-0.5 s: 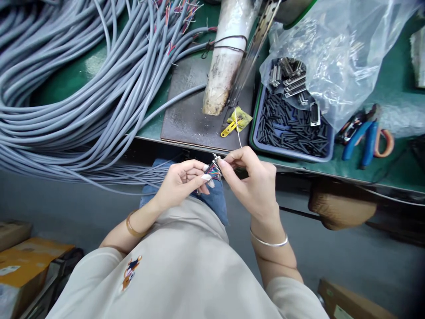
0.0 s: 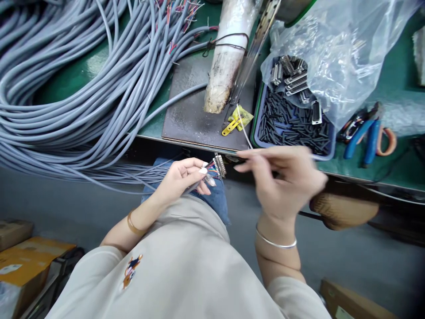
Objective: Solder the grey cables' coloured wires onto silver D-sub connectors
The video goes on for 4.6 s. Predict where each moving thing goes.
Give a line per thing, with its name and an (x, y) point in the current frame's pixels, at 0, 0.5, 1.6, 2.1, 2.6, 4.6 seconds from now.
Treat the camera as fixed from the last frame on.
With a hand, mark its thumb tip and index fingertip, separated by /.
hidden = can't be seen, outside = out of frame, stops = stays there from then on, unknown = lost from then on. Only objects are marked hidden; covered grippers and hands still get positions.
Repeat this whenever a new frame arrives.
grey cable with silver D-sub connector: (213, 167) (209, 162) (205, 154) (202, 151) (209, 148) hidden
thin silver solder wire: (244, 129) (261, 129) (258, 131) (258, 131) (258, 131) hidden
left hand: (212, 171)/(207, 171) (208, 166)/(201, 168) (205, 157)/(199, 159) (201, 152)/(198, 157) (209, 149)/(204, 156) (206, 162)/(207, 149)
right hand: (254, 154)/(248, 156) (253, 167)/(249, 163) unknown

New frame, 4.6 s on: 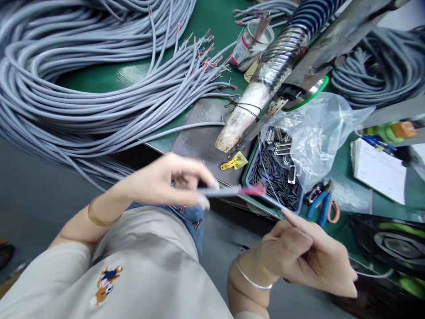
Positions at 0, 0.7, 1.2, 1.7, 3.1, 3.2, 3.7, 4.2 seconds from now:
grey cable with coloured wire ends: (226, 191) (217, 183) (214, 185) (214, 186) (213, 181) (213, 183) stops
thin silver solder wire: hidden (241, 179) (230, 176) (236, 176) (236, 172) stops
left hand: (211, 189)/(213, 178) (228, 187)/(219, 196) (226, 194)/(219, 191) (217, 187)/(218, 188) (222, 190)/(216, 185) (220, 190)/(216, 186) stops

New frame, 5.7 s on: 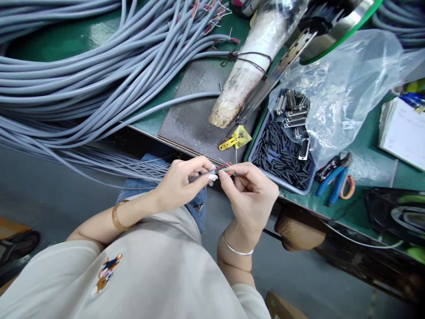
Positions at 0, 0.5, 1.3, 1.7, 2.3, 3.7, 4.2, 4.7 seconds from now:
left hand: (218, 177)/(215, 178) (216, 176)/(214, 176) (215, 175)/(212, 176) (216, 177)/(219, 178) (214, 179)/(221, 181) (218, 179)/(215, 180) (218, 183)/(211, 184) (215, 184)/(211, 187)
right hand: (222, 170)/(222, 176) (220, 170)/(220, 172) (220, 171)/(220, 172) (223, 173)/(220, 173) (223, 177)/(221, 174) (218, 173)/(219, 177) (239, 173)/(231, 187) (218, 178)/(215, 186)

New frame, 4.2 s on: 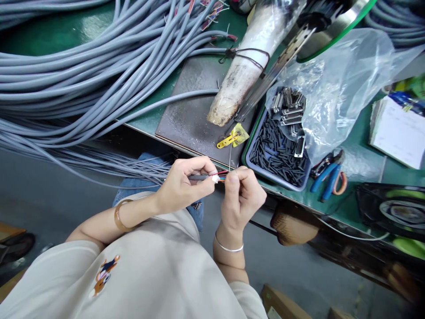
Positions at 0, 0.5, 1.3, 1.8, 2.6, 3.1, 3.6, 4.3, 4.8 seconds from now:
grey cable with coloured wire ends: (209, 176) (204, 176) (207, 175) (207, 171) (181, 156) (182, 160) (197, 166) (199, 172) (182, 177)
thin silver solder wire: (230, 154) (234, 150) (251, 148) (232, 146) (238, 150) (232, 147) (248, 145) (234, 147) (237, 149)
left hand: (216, 181)/(210, 182) (214, 183)/(210, 185) (219, 180)/(205, 182) (220, 176)/(206, 176) (186, 159)/(174, 163) (189, 166)/(176, 167) (205, 166)/(194, 174) (211, 174)/(196, 178) (189, 179)/(178, 180)
right hand: (237, 171)/(230, 186) (216, 176)/(214, 184) (273, 179)/(263, 178) (218, 172)/(214, 176) (230, 179)/(227, 167) (197, 178)/(201, 166) (237, 168)/(231, 170) (213, 174)/(209, 179) (230, 177)/(223, 174)

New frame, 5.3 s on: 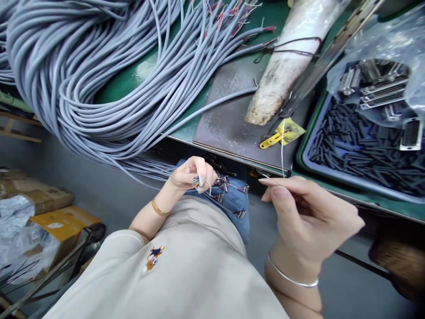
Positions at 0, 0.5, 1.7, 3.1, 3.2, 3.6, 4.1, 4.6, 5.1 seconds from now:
grey cable with coloured wire ends: (196, 181) (227, 169) (203, 191) (248, 165) (247, 165) (254, 168) (254, 161) (254, 150) (254, 145)
silver D-sub connector: (411, 134) (411, 134) (411, 134) (423, 118) outside (348, 177) (293, 161) (271, 147) (274, 142)
thin silver solder wire: (282, 151) (311, 151) (301, 151) (361, 70) (361, 70) (339, 122) (311, 131) (294, 135) (293, 129)
left hand: (203, 178)/(194, 179) (237, 172)/(219, 173) (210, 193)/(201, 197) (257, 168)/(244, 168) (258, 168)/(243, 170) (264, 171)/(250, 172) (265, 167)/(253, 167) (261, 152)/(251, 157) (262, 148)/(254, 152)
right hand: (266, 185)/(261, 182) (330, 197)/(323, 181) (281, 190)/(281, 181) (417, 129)/(416, 134) outside (352, 175)/(363, 194) (303, 168)/(308, 179) (276, 168)/(278, 173) (277, 163)/(277, 167)

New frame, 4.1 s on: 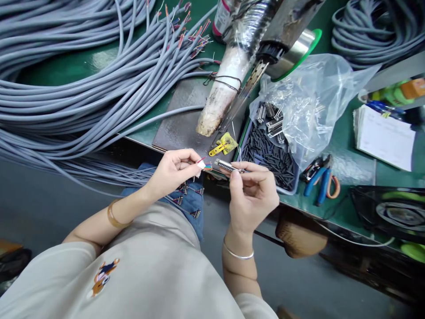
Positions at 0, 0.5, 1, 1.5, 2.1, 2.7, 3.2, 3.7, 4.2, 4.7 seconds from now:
grey cable with coloured wire ends: (202, 165) (202, 156) (203, 152) (204, 150) (204, 152) (205, 156) (204, 152) stops
silver D-sub connector: (226, 166) (213, 153) (215, 147) (218, 145) (216, 146) (215, 148) (214, 145) (216, 143) (217, 142) (213, 145)
thin silver solder wire: (237, 144) (228, 146) (228, 142) hidden hidden hidden hidden hidden hidden hidden
left hand: (209, 170)/(201, 171) (207, 158)/(200, 162) (208, 154)/(202, 158) (209, 150)/(203, 156) (206, 155)/(202, 158) (207, 159)/(203, 162) (205, 155)/(201, 159) stops
right hand: (233, 172)/(236, 180) (217, 171)/(218, 175) (218, 167)/(218, 170) (218, 164)/(218, 166) (216, 164)/(218, 166) (217, 163)/(220, 164) (216, 163)/(218, 166) (216, 160)/(219, 163) (215, 160)/(217, 160) (214, 162)/(217, 166)

